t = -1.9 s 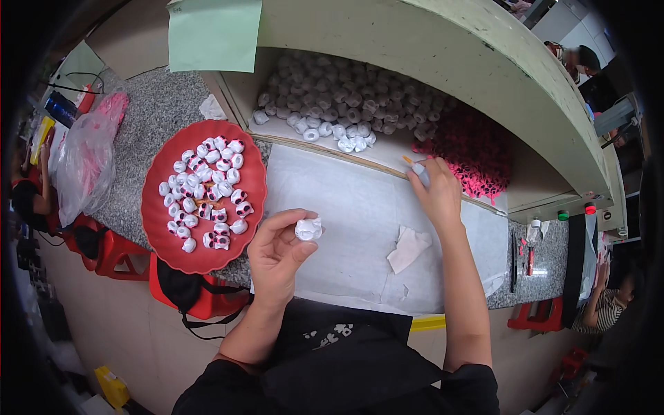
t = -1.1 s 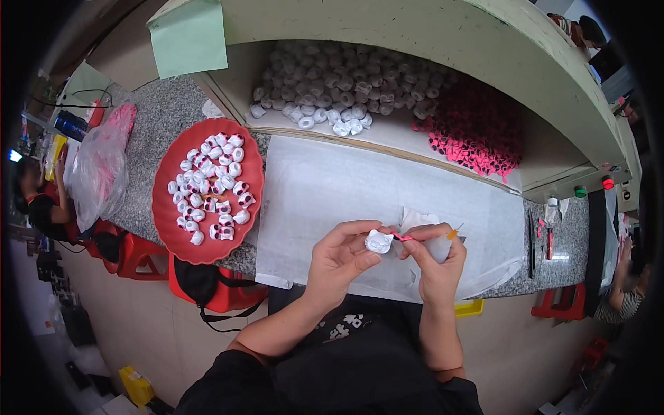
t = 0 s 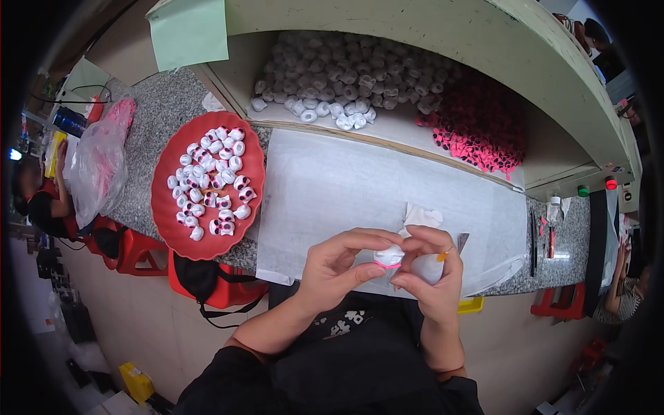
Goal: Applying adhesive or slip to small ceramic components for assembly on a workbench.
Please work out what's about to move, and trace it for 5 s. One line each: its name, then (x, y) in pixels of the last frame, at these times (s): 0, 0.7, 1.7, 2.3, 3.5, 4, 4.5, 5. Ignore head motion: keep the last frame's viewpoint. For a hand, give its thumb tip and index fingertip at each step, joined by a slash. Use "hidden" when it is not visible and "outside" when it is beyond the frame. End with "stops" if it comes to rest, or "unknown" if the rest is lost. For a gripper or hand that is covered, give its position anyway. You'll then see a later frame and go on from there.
glue squeeze bottle with orange needle tip: (428, 268) (428, 273) (429, 270) (437, 238) (453, 312) (430, 324) (435, 324) (429, 326)
small white figurine head: (389, 255) (395, 268) (394, 267) hidden hidden hidden hidden hidden
left hand: (381, 273)/(386, 248) (383, 280)/(389, 264) (382, 279)/(387, 262) (305, 154)/(300, 123) (371, 256)/(369, 221) (374, 267)/(372, 230) stops
right hand: (396, 273)/(410, 242) (388, 283)/(402, 262) (390, 282)/(401, 261) (412, 245)/(411, 216) (423, 341)/(473, 305) (391, 340)/(449, 324) (396, 338)/(451, 325) (392, 339)/(449, 329)

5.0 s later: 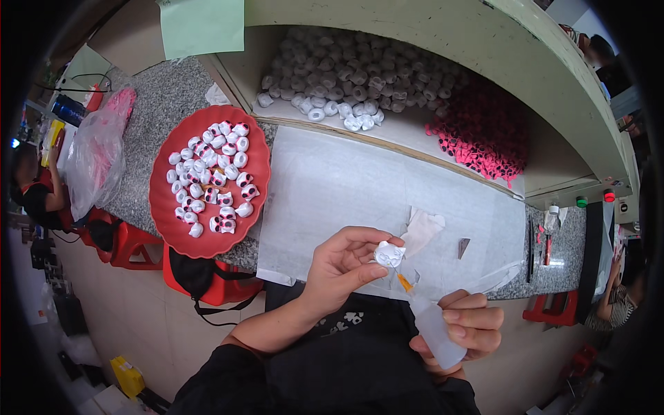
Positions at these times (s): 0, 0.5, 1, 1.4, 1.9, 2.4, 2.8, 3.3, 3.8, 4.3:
glue squeeze bottle with orange needle tip: (437, 331) (436, 327) (437, 326) (461, 233) (431, 169) (430, 239) (445, 259) (448, 277) (442, 270) (436, 280)
small white figurine head: (389, 254) (387, 258) (385, 254) (335, 214) (305, 208) (393, 239) (389, 246) (393, 255) (395, 261) (393, 264)
tiny pink sunglasses: hidden hidden hidden hidden hidden (398, 218) (420, 243) (405, 275) (399, 270) (394, 275)
left hand: (384, 274)/(383, 237) (385, 278)/(386, 246) (382, 272)/(387, 245) (340, 238)/(328, 205) (311, 225)/(295, 194) (390, 257)/(389, 226) (385, 265)/(385, 233) (385, 269)/(390, 251) (390, 280)/(393, 260) (385, 284)/(391, 263)
right hand: (400, 343)/(456, 334) (401, 343)/(453, 330) (400, 338)/(452, 324) (442, 235)/(466, 219) (436, 170)/(435, 154) (401, 230)/(409, 213) (419, 248)/(425, 240) (411, 281)/(421, 274) (405, 274)/(415, 268) (400, 278)/(410, 274)

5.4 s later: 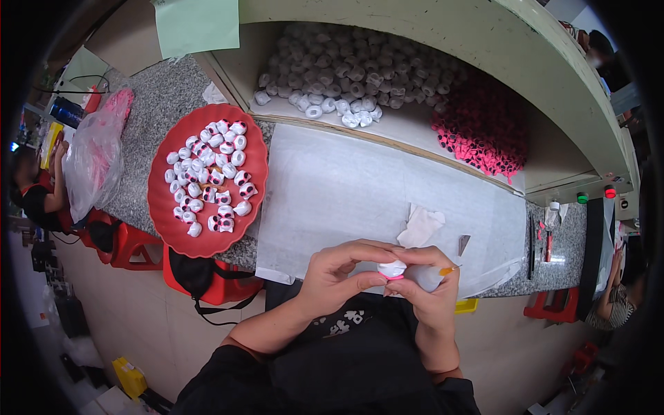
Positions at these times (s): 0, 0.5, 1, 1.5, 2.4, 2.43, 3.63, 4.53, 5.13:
glue squeeze bottle with orange needle tip: (426, 277) (434, 275) (431, 274) (427, 273) (444, 263) (445, 265) (448, 317) (445, 320) (445, 321)
left hand: (381, 281)/(389, 260) (387, 286)/(394, 271) (387, 288)/(392, 270) (384, 282)/(391, 264) (390, 102)/(398, 92) (396, 94)/(404, 88) (379, 261)/(382, 228) (383, 266)/(386, 232) (385, 271)/(391, 237)
right hand: (388, 284)/(398, 257) (394, 290)/(402, 268) (392, 291)/(401, 269) (392, 282)/(401, 258) (428, 274)/(444, 223) (431, 276)/(448, 225) (415, 343)/(461, 311) (405, 338)/(455, 320) (407, 340)/(457, 319)

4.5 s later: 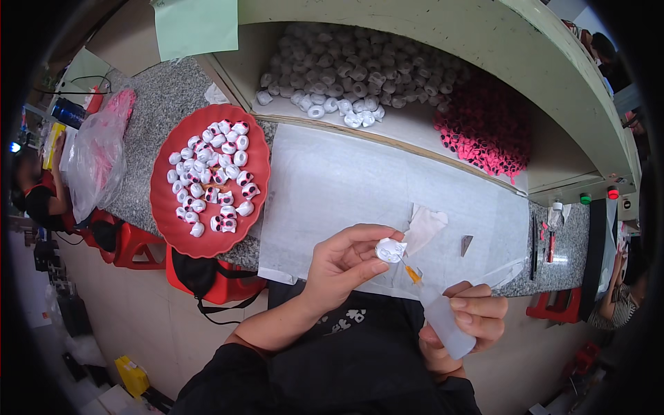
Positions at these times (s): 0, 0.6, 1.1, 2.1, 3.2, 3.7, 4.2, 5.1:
glue squeeze bottle with orange needle tip: (446, 322) (446, 323) (446, 321) (470, 140) (427, 252) (418, 265) (424, 270) (426, 261)
small white figurine head: (390, 250) (391, 252) (392, 251) (339, 210) (375, 242) (386, 259) stops
tiny pink sunglasses: hidden hidden hidden (445, 139) (375, 251) (384, 269) (383, 274) (392, 270)
left hand: (384, 267)/(388, 232) (387, 272)/(392, 238) (389, 270)/(395, 241) (340, 229)/(331, 192) (369, 262)/(372, 236) (376, 276)/(383, 253) (379, 278)/(381, 261) (380, 272)/(383, 258)
right hand: (407, 339)/(457, 322) (408, 341)/(458, 321) (410, 337)/(459, 316) (457, 143)/(465, 140) (390, 259)/(401, 240) (382, 276)/(391, 244) (386, 279)/(392, 259) (389, 272)/(395, 253)

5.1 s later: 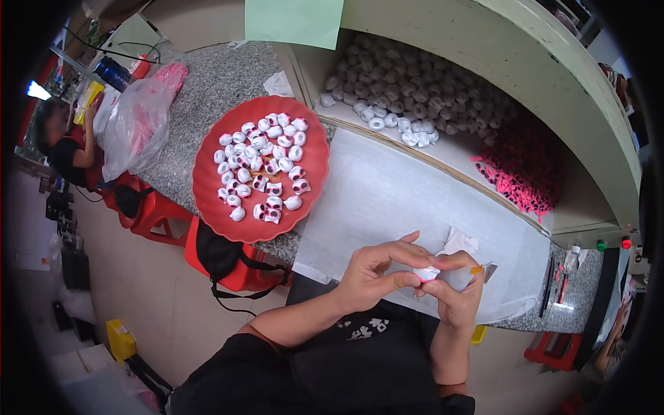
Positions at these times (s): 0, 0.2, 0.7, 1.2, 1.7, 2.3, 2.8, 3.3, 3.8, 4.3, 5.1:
glue squeeze bottle with orange needle tip: (458, 277) (451, 260) (483, 281) (492, 275) (482, 328) (468, 332) (468, 330) (469, 331) (469, 329) (506, 192) (485, 275)
small white figurine head: (426, 273) (330, 201) hidden hidden hidden hidden hidden hidden hidden hidden hidden
small white figurine head: hidden hidden hidden (440, 238) (429, 256) (429, 259) (429, 260) (429, 263) (428, 260) (385, 213) (423, 247)
left hand: (415, 281)/(421, 269) (337, 214)/(332, 190) (452, 126)/(459, 118) (433, 241)/(439, 227) (423, 273)/(431, 240) (424, 276)/(432, 242) (423, 277)/(430, 243) (424, 279)/(432, 247) (424, 279)/(435, 249) (385, 234)/(383, 194) (417, 263)/(424, 232)
right hand: (423, 283)/(431, 267) (420, 266)/(430, 225) (467, 284)/(481, 251) (489, 287)/(496, 261) (460, 351)/(499, 325) (438, 339)/(483, 329) (440, 335)/(484, 328) (441, 338)/(486, 330) (437, 340)/(483, 327) (492, 190)/(502, 181) (451, 267)/(458, 260)

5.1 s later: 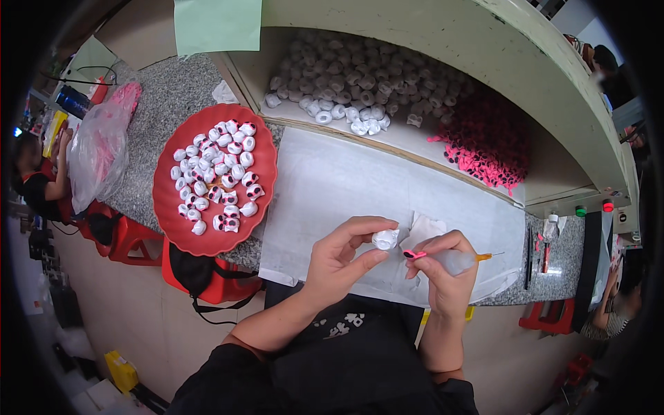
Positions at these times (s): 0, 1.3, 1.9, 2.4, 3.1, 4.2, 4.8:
glue squeeze bottle with orange needle tip: (455, 261) (433, 279) (432, 278) (406, 259) (454, 267) (459, 315) (447, 323)
small white figurine head: (385, 240) (398, 274) (397, 275) (297, 229) hidden hidden hidden
tiny pink sunglasses: (414, 254) (392, 281) (393, 282) hidden hidden hidden hidden
left hand: (381, 257)/(384, 224) (387, 284)/(392, 267) (388, 284)/(394, 267) (294, 244)/(287, 223) (412, 126)/(416, 122) (383, 265)/(387, 228) (384, 273)/(390, 235)
right hand: (418, 257)/(425, 248) (390, 285)/(400, 262) (392, 287)/(403, 264) (369, 274)/(371, 234) (445, 279)/(452, 256) (432, 342)/(474, 308) (411, 341)/(464, 318)

